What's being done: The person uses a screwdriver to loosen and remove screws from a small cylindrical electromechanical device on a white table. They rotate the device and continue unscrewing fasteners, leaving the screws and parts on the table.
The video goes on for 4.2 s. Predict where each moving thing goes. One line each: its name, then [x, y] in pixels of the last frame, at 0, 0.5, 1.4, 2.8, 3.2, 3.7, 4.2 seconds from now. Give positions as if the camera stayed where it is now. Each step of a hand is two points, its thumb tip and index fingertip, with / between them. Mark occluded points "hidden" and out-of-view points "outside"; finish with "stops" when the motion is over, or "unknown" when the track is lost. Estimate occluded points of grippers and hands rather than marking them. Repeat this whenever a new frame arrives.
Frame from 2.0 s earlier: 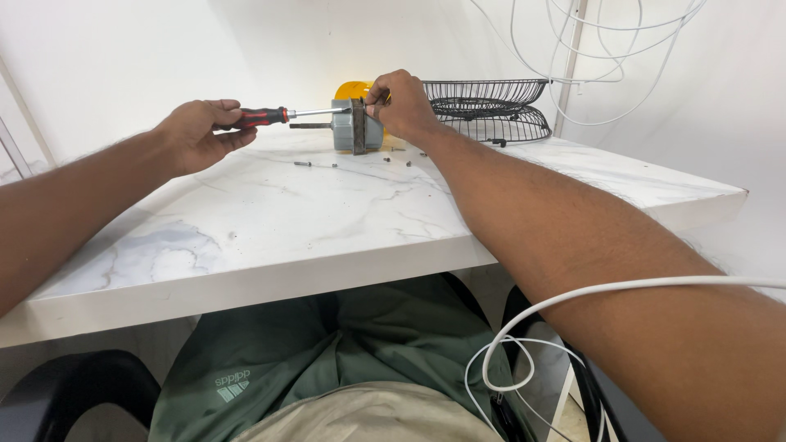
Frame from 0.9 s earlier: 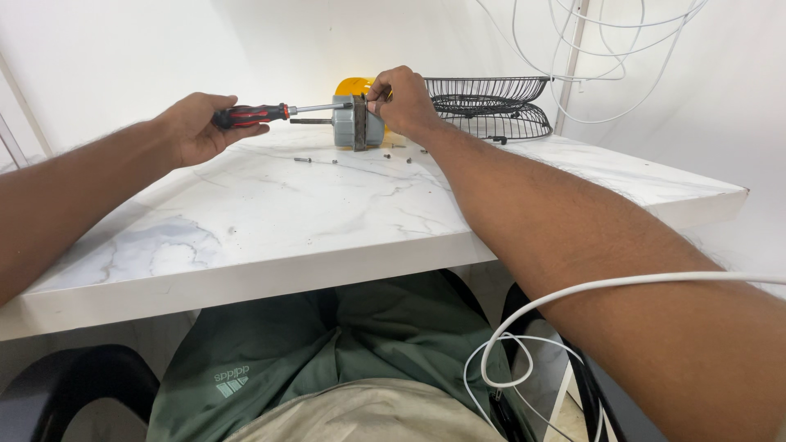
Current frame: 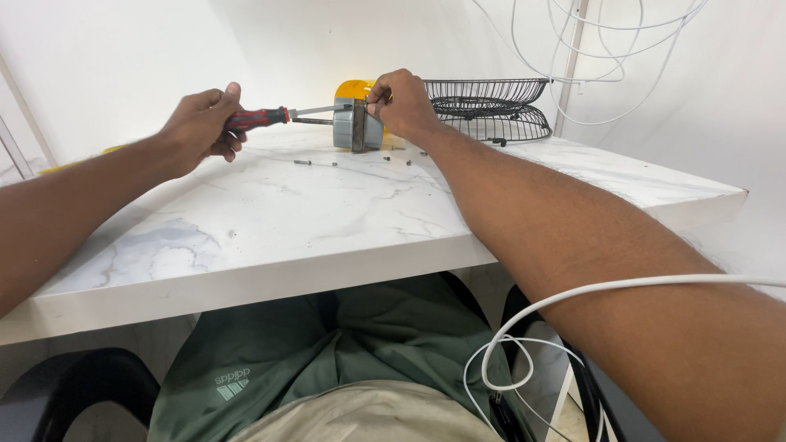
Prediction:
red and black screwdriver: [274, 117] [272, 102] [271, 101] [273, 109] [273, 102] [272, 97] [272, 108]
left hand: [234, 90]/[242, 119] [235, 80]/[243, 106] [232, 80]/[228, 99] [231, 80]/[226, 123] [236, 87]/[232, 93] [233, 83]/[231, 88] [225, 87]/[227, 112]

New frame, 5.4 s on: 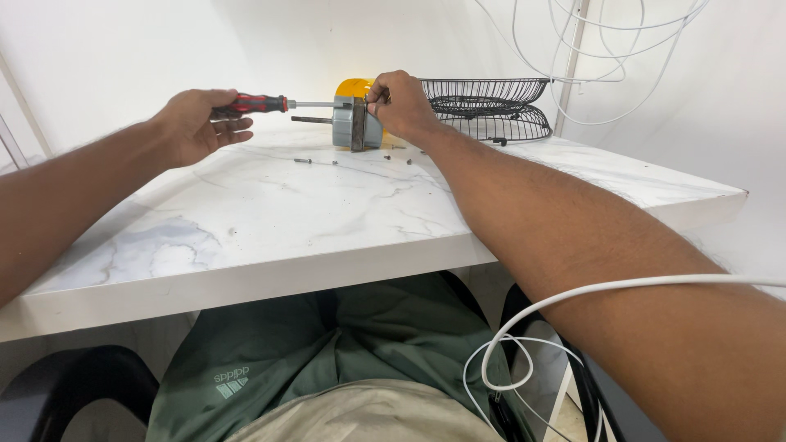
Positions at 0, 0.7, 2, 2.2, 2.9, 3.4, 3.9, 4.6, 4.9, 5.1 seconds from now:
left hand: [231, 90]/[244, 105] [224, 101]/[236, 111] [223, 89]/[244, 105] [227, 96]/[239, 125] [225, 105]/[242, 110] [223, 93]/[236, 108] [248, 107]/[239, 102] [237, 86]/[235, 90] [243, 102]/[240, 99] [238, 80]/[234, 94]

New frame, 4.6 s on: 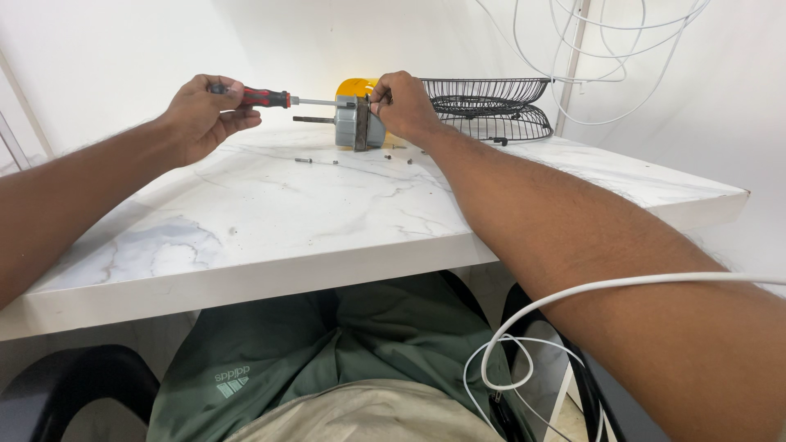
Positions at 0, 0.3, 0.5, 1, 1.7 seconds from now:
left hand: [238, 86]/[236, 89] [243, 101]/[241, 99] [238, 79]/[235, 93] [239, 76]/[240, 98] [244, 83]/[234, 85]

